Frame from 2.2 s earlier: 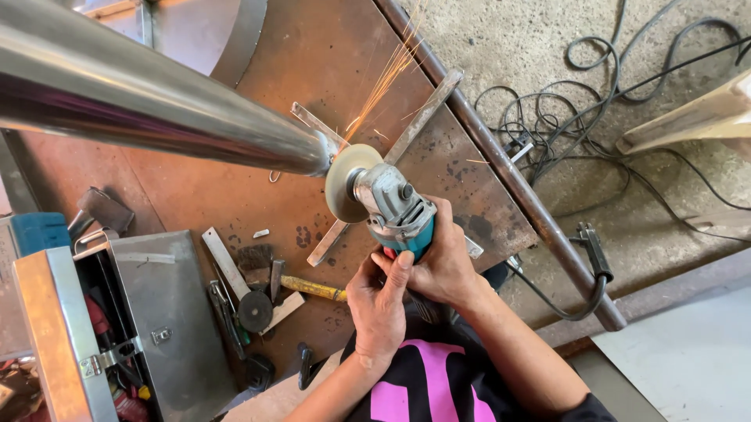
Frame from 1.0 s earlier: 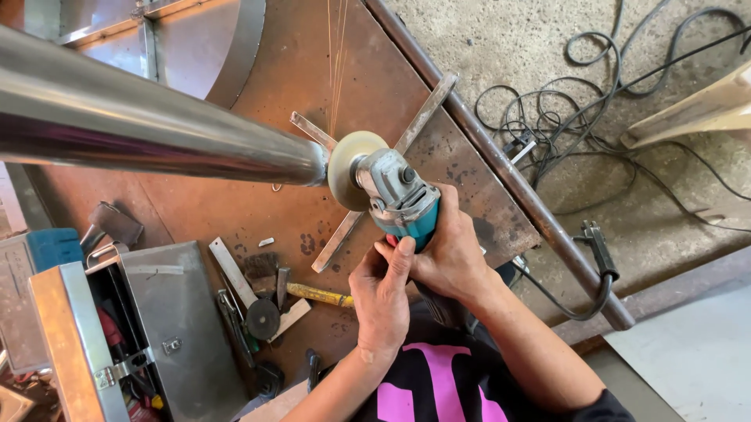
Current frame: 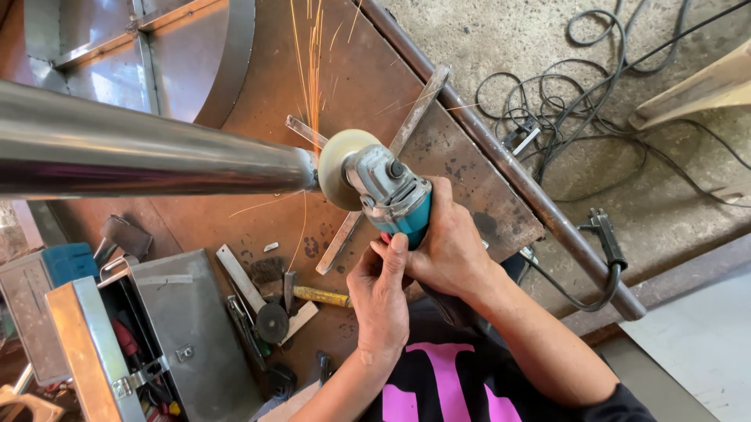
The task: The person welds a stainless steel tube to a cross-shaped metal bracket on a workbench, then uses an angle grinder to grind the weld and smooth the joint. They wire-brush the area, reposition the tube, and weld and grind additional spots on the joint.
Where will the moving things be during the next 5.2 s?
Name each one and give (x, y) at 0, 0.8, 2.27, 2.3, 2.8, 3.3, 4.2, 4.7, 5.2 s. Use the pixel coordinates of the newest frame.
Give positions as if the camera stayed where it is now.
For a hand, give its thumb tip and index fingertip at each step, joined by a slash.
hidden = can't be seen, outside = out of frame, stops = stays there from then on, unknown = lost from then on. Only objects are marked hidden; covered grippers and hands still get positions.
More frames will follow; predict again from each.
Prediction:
teal angle grinder: (398, 205) (400, 198) (401, 221) (401, 222) (404, 224) (403, 219) (403, 221) (404, 210) (402, 204)
left hand: (394, 243)/(403, 255) (395, 236)/(402, 258) (399, 255)/(408, 269) (399, 256)/(408, 268) (403, 257)/(410, 271) (405, 257)/(411, 272) (404, 255)/(413, 263) (404, 246)/(413, 256) (402, 244)/(412, 250)
right hand: (376, 243)/(419, 189) (379, 237)/(422, 185) (379, 256)/(420, 198) (379, 256)/(420, 198) (382, 260)/(420, 203) (380, 258)/(419, 200) (379, 258)/(419, 199) (378, 250)/(419, 192) (378, 245)/(419, 189)

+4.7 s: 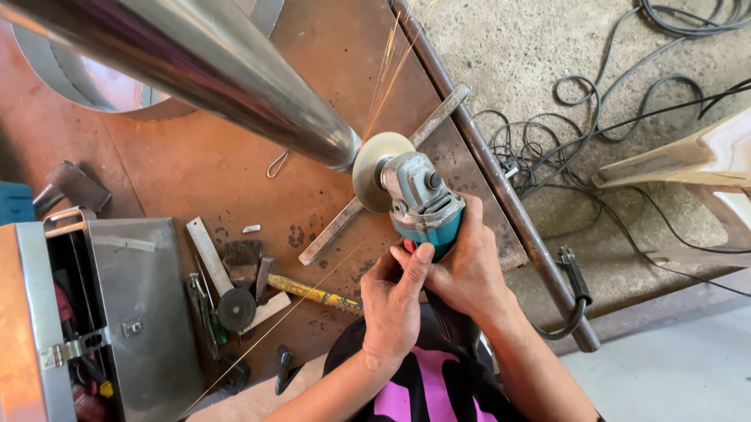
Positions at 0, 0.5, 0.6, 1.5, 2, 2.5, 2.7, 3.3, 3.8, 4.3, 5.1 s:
teal angle grinder: (427, 216) (431, 201) (434, 202) (488, 183) (486, 183) (487, 189) (488, 186) (492, 204) (489, 209) (479, 208) (485, 202)
right hand: (396, 251)/(445, 202) (397, 245)/(445, 198) (399, 245)/(446, 200) (403, 243)/(439, 199) (404, 241)/(440, 199) (407, 237)/(437, 197) (407, 238)/(435, 199) (400, 253)/(438, 199) (400, 256)/(443, 199) (397, 257)/(441, 199) (404, 247)/(444, 199)

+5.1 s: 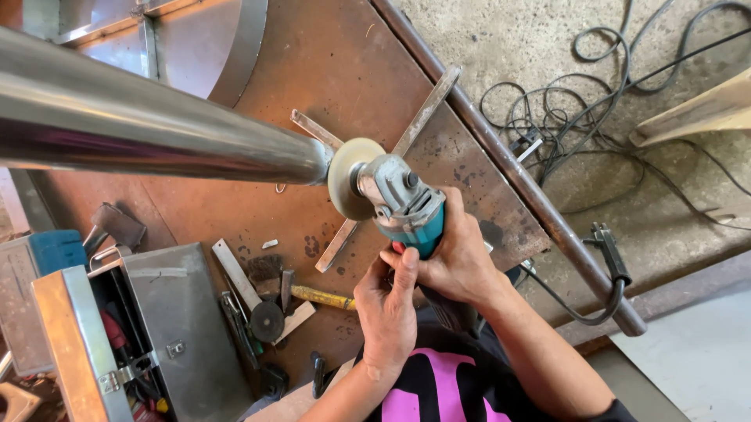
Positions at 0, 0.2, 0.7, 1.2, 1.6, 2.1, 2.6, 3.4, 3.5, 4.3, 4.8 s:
teal angle grinder: (411, 219) (426, 212) (456, 194) (442, 233) (340, 347) (362, 292) (406, 271) (259, 413) stops
steel toolbox with hinged lid: (138, 340) (138, 340) (138, 340) (138, 340) (138, 340) (138, 340) (158, 361) (168, 370) (157, 371) (152, 372) (184, 367)
left hand: (408, 254)/(415, 263) (412, 250)/(420, 260) (410, 254)/(416, 268) (424, 287)/(429, 271) (448, 343)/(444, 313) (352, 351)/(344, 349) outside outside outside outside (133, 360)/(153, 354)
right hand: (387, 252)/(423, 197) (390, 249)/(428, 195) (396, 250)/(431, 190) (420, 271)/(433, 204) (383, 311)/(372, 277) (392, 280)/(400, 240) (439, 263)/(448, 230) (218, 396)/(204, 390) (219, 399)/(204, 391) (237, 403)/(229, 392) (136, 383)/(136, 370)

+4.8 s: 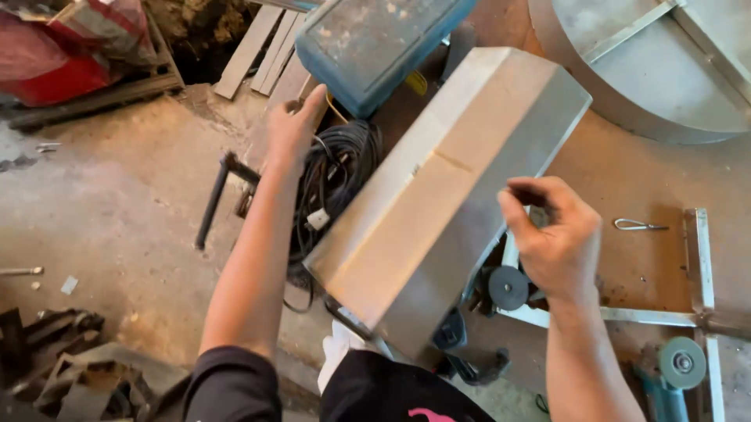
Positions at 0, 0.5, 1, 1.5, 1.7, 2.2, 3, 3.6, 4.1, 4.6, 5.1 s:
blue plastic tool case: (381, 41) (374, 57) (369, 34) (317, 15) stops
wooden-handled wire brush: hidden hidden (362, 134) (353, 119) (346, 110) (356, 114) (361, 106) (370, 106) (371, 100) (377, 113) (384, 110)
flat wooden block: hidden hidden (351, 144) (351, 144) (351, 144) (351, 144) (338, 150) (339, 118) (319, 125) stops
thin dark square plate: hidden hidden (344, 123) (344, 123) (344, 123) hidden hidden hidden hidden hidden (315, 101)
left hand: (318, 100)/(306, 110) (337, 71)/(331, 87) (366, 55)/(338, 78) (336, 148)/(327, 141) (316, 148)/(315, 150) (319, 121)/(306, 123) (342, 79)/(336, 83) (355, 83)/(346, 82) (357, 80)/(354, 84) (355, 91)/(356, 86) (303, 103)/(292, 101)
right hand: (503, 204)/(513, 194) (452, 225)/(461, 215) (458, 237)/(469, 227) (404, 165)/(406, 158) (402, 163)/(405, 153) (389, 180)/(369, 175) (387, 158)/(389, 158) (392, 150)/(397, 151) (413, 185)/(422, 165) (384, 127)/(388, 109) (391, 120)/(395, 106)

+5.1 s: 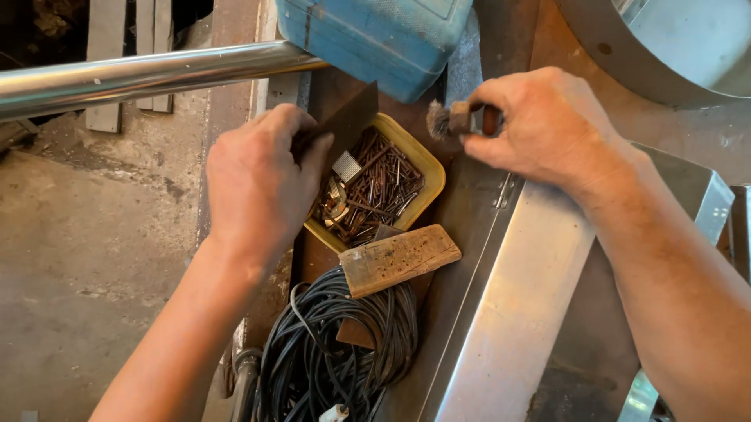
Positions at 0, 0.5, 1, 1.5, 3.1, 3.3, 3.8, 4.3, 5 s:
wooden-handled wire brush: (453, 120) (485, 117) (492, 133) (479, 141) (451, 122) (490, 102) (714, 352) outside (710, 265)
thin dark square plate: (344, 121) (361, 172) (381, 174) (338, 181) (338, 181) (338, 181) (338, 181) hidden hidden
metal nail: hidden hidden hidden hidden (368, 227) (352, 246) hidden hidden (677, 368)
left hand: (329, 137)/(309, 134) (356, 168)/(350, 170) (360, 171)/(354, 157) (360, 227)/(355, 235) (355, 242)/(359, 243) (319, 257)/(327, 238) unknown
right hand: (468, 141)/(471, 112) (499, 139)/(506, 103) (508, 157)/(513, 128) (492, 165)/(493, 139) (470, 129)/(480, 103) (530, 113)/(524, 90) outside outside/(629, 405) (547, 318)/(555, 309)

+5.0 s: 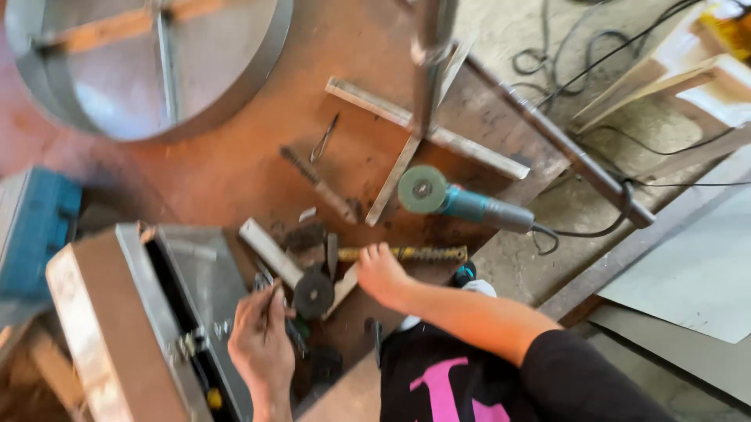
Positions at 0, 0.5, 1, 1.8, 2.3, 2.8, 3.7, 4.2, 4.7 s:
metal nail: (269, 299) (350, 200) (427, 107) (414, 72) stops
yellow-handled hammer: (390, 253) (410, 254) (642, 48) outside outside outside outside outside outside
left hand: (278, 296)/(277, 285) (326, 251)/(323, 234) (428, 108)/(427, 107) (411, 70)/(409, 73) (409, 77)/(408, 76) (412, 76)/(410, 76) stops
right hand: (368, 279)/(367, 268) (375, 282)/(382, 273) (505, 175)/(513, 175) (486, 124)/(485, 131) (483, 110)/(479, 117) (479, 123)/(481, 134) (481, 121)/(478, 126) (480, 123)/(476, 127) (476, 121)/(470, 126)

